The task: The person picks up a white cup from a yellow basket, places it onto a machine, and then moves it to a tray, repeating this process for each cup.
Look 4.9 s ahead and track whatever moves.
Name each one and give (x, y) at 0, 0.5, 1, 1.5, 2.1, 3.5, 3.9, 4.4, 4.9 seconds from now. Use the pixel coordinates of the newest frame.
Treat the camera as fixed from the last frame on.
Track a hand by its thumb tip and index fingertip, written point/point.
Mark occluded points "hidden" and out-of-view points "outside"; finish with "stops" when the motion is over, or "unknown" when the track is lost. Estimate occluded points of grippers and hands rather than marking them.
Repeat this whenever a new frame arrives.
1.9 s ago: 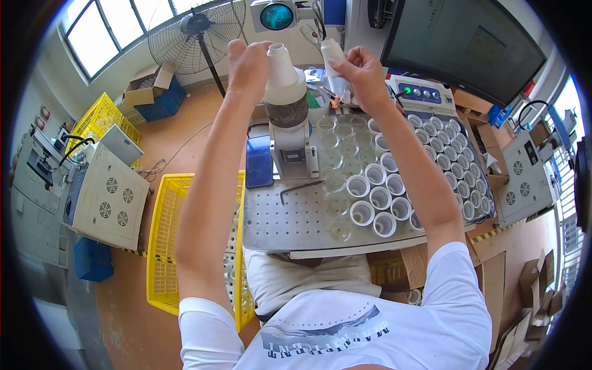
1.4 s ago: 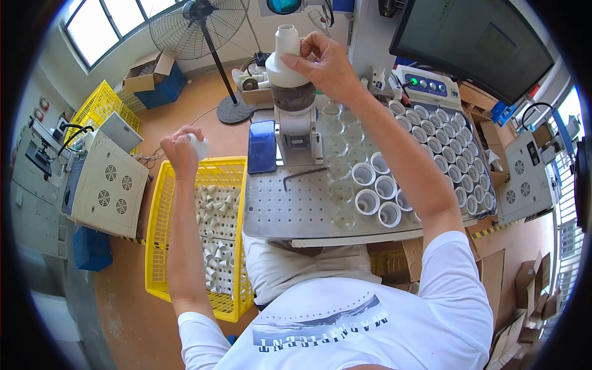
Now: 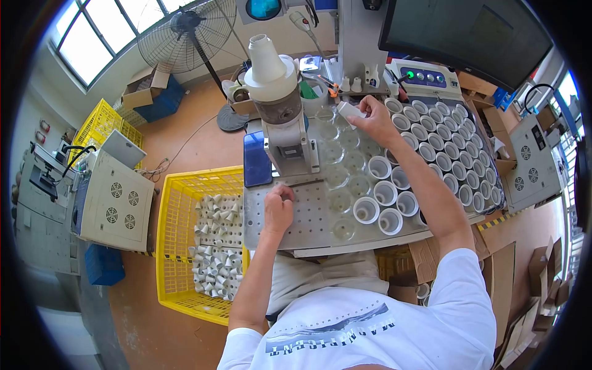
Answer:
white plastic cup: (265, 57) (265, 57) (265, 57) (268, 54) (172, 214) hidden hidden hidden hidden
white plastic cup: (352, 113) (352, 113) (354, 109) (290, 28) (265, 58) (265, 58) (265, 58) (265, 58) (250, 64)
white plastic cup: (366, 210) (366, 210) (366, 210) (366, 210) (366, 210) (347, 113) (350, 115) (348, 114) (284, 33)
left hand: (285, 202)/(290, 198) (283, 203)/(289, 197) (211, 124)/(227, 111) (249, 41)/(263, 43) (165, 208)/(171, 205) (288, 200)/(290, 196) (284, 199)/(288, 195) (227, 154)/(238, 149) (227, 47)/(249, 55)
right hand: (350, 120)/(362, 113) (352, 120)/(363, 114) (354, 115)/(366, 113) (290, 30)/(311, 34) (331, 165)/(329, 136) (348, 121)/(359, 113) (350, 121)/(361, 115) (349, 121)/(361, 116) (277, 39)/(297, 38)

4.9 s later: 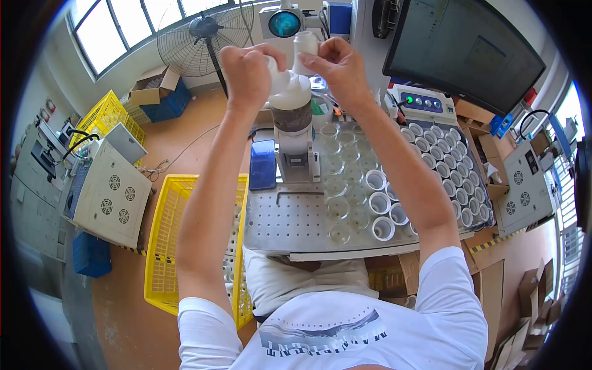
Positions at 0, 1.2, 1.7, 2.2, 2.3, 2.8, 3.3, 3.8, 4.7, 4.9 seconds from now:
white plastic cup: (305, 53) (284, 74) (284, 74) (284, 74) (284, 74) (284, 74) (290, 73) (183, 162) hidden hidden
white plastic cup: (376, 179) (364, 121) (372, 123) (371, 123) (370, 124) (372, 123) (357, 60) (286, 72) stops
white plastic cup: hidden hidden hidden hidden hidden hidden (381, 133) (379, 131) (376, 127) (354, 127)
left hand: (262, 58)/(278, 67) (284, 206)/(290, 200) (285, 206)/(290, 201) (286, 206)/(291, 202) (286, 206)/(291, 202) (279, 202)/(286, 198) (272, 49)/(287, 48) (175, 150)/(185, 152) (282, 206)/(282, 205) (282, 207)/(282, 205)
right hand: (302, 58)/(317, 59) (370, 121)/(375, 114) (379, 121)/(382, 117) unknown

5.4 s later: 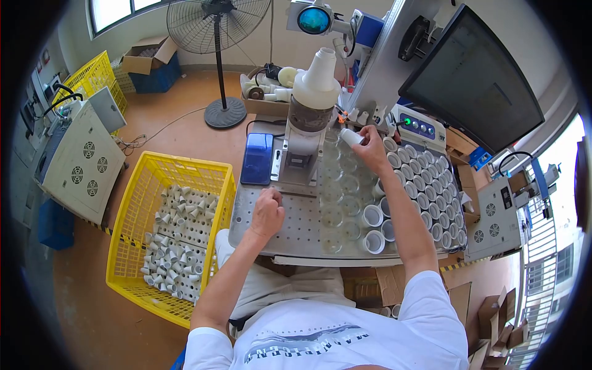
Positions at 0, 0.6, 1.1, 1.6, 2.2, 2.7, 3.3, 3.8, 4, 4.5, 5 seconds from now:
white plastic cup: (321, 69) (321, 69) (321, 69) (295, 65) (170, 212) hidden hidden hidden hidden hidden hidden
white plastic cup: (352, 138) (355, 137) (367, 126) (338, 63) (323, 72) stops
white plastic cup: hidden hidden hidden hidden (398, 161) (380, 132) (371, 140) (374, 139) (368, 138) (367, 137) (392, 101)
left hand: (276, 207)/(278, 203) (271, 205)/(275, 201) (249, 76)/(266, 77) (279, 41)/(292, 48) (156, 173)/(159, 171) (267, 196)/(270, 198) (265, 200)/(269, 201) unknown
right hand: (355, 145)/(362, 135) (355, 143)/(366, 142) (367, 128)/(378, 134) (343, 65)/(352, 76) (385, 135)/(393, 127) (381, 131)/(387, 122) (374, 138)/(378, 133) (377, 137)/(381, 133) (374, 136)/(378, 132) (373, 139)/(377, 131) (390, 108)/(399, 109)

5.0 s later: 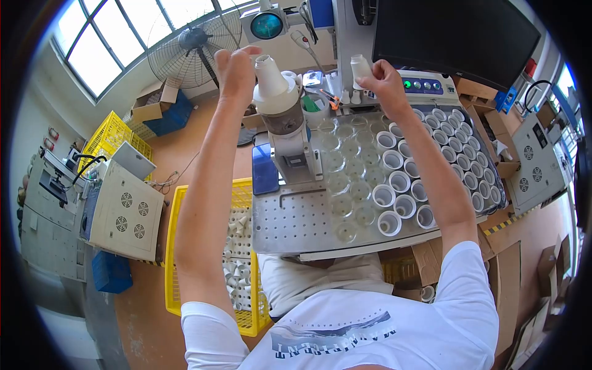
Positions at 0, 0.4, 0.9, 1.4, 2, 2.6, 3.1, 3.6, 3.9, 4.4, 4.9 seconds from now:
white plastic cup: (269, 77) (217, 108) (198, 214) hidden hidden hidden hidden hidden hidden hidden hidden
white plastic cup: (362, 72) (272, 72) (271, 75) (271, 75) (271, 75) (271, 75) (271, 75) (273, 75) (225, 99) (188, 221) hidden
white plastic cup: (386, 141) (386, 141) (386, 141) (384, 137) (349, 125) (349, 125) (355, 121) (340, 70) (271, 71) stops
white plastic cup: hidden hidden hidden hidden hidden hidden hidden hidden hidden (396, 133) (381, 119)
left hand: (240, 59)/(255, 57) (203, 94)/(216, 100) (186, 193)/(191, 191) (281, 196)/(282, 197) (283, 200)/(282, 202) (282, 200)/(281, 201) (257, 179)/(264, 178) (248, 60)/(264, 66) (206, 85)/(221, 92) (179, 205)/(183, 204) (274, 205)/(279, 203)
right hand: (358, 81)/(371, 78) (269, 84)/(284, 77) (368, 122)/(376, 109) (382, 141)/(382, 123) (353, 127)/(356, 114) (354, 128)/(357, 115) (357, 130)/(364, 119) (335, 77)/(348, 77) (263, 77)/(283, 74) (370, 118)/(376, 108) (383, 116)/(386, 102)

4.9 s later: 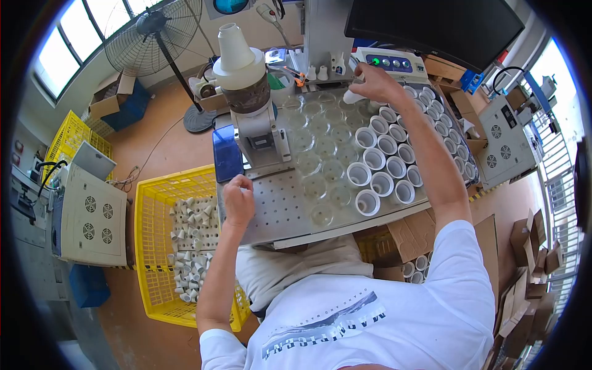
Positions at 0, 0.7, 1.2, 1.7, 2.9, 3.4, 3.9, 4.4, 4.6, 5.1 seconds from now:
white plastic cup: (234, 47) (234, 47) (234, 47) (234, 47) (177, 205) (159, 232) hidden hidden hidden hidden
white plastic cup: (354, 94) (319, 104) (320, 105) (320, 105) (234, 45) stops
white plastic cup: (359, 174) (359, 174) (359, 174) (359, 174) (359, 174) (359, 174) (345, 129) (324, 100) (321, 103) (321, 104)
left hand: (241, 192)/(246, 190) (254, 193)/(258, 192) (255, 193)/(258, 193) (246, 191)/(251, 189) (165, 202)/(175, 199) (134, 214)/(136, 208) (238, 198)/(241, 190) stops
right hand: (355, 91)/(358, 77) (323, 112)/(329, 101) (321, 113)/(329, 103) (321, 113)/(330, 104) (219, 55)/(247, 52) (340, 164)/(343, 142) (346, 134)/(346, 116) (326, 107)/(334, 98) stops

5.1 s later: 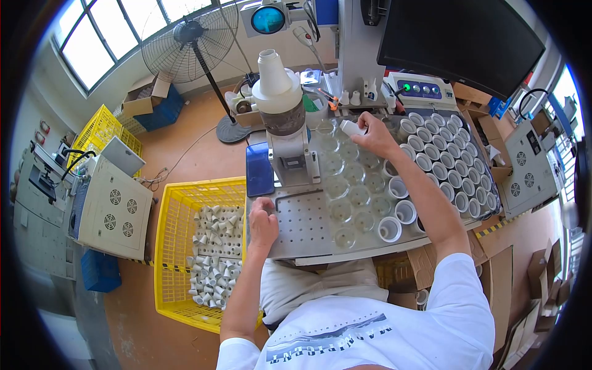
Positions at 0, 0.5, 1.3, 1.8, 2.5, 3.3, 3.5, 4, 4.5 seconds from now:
white plastic cup: (273, 72) (273, 72) (247, 75) (168, 213) hidden hidden hidden hidden hidden
white plastic cup: (352, 129) (353, 129) (291, 45) (273, 72) stops
white plastic cup: (390, 167) (390, 167) (390, 167) (390, 167) (357, 132) (344, 133) stops
left hand: (269, 216)/(271, 208) (257, 208)/(263, 199) (229, 58)/(249, 66) (162, 205)/(170, 204) (270, 205)/(273, 201) (274, 209)/(274, 204) (274, 209)/(274, 204) (274, 209)/(275, 203) (241, 170)/(250, 162)
right hand: (355, 137)/(363, 127) (355, 138)/(364, 128) (295, 52)/(314, 56) (353, 141)/(354, 122) (362, 130)/(365, 117) (348, 141)/(354, 127) (347, 141)/(354, 128) (347, 141)/(356, 131) (349, 140)/(359, 133)

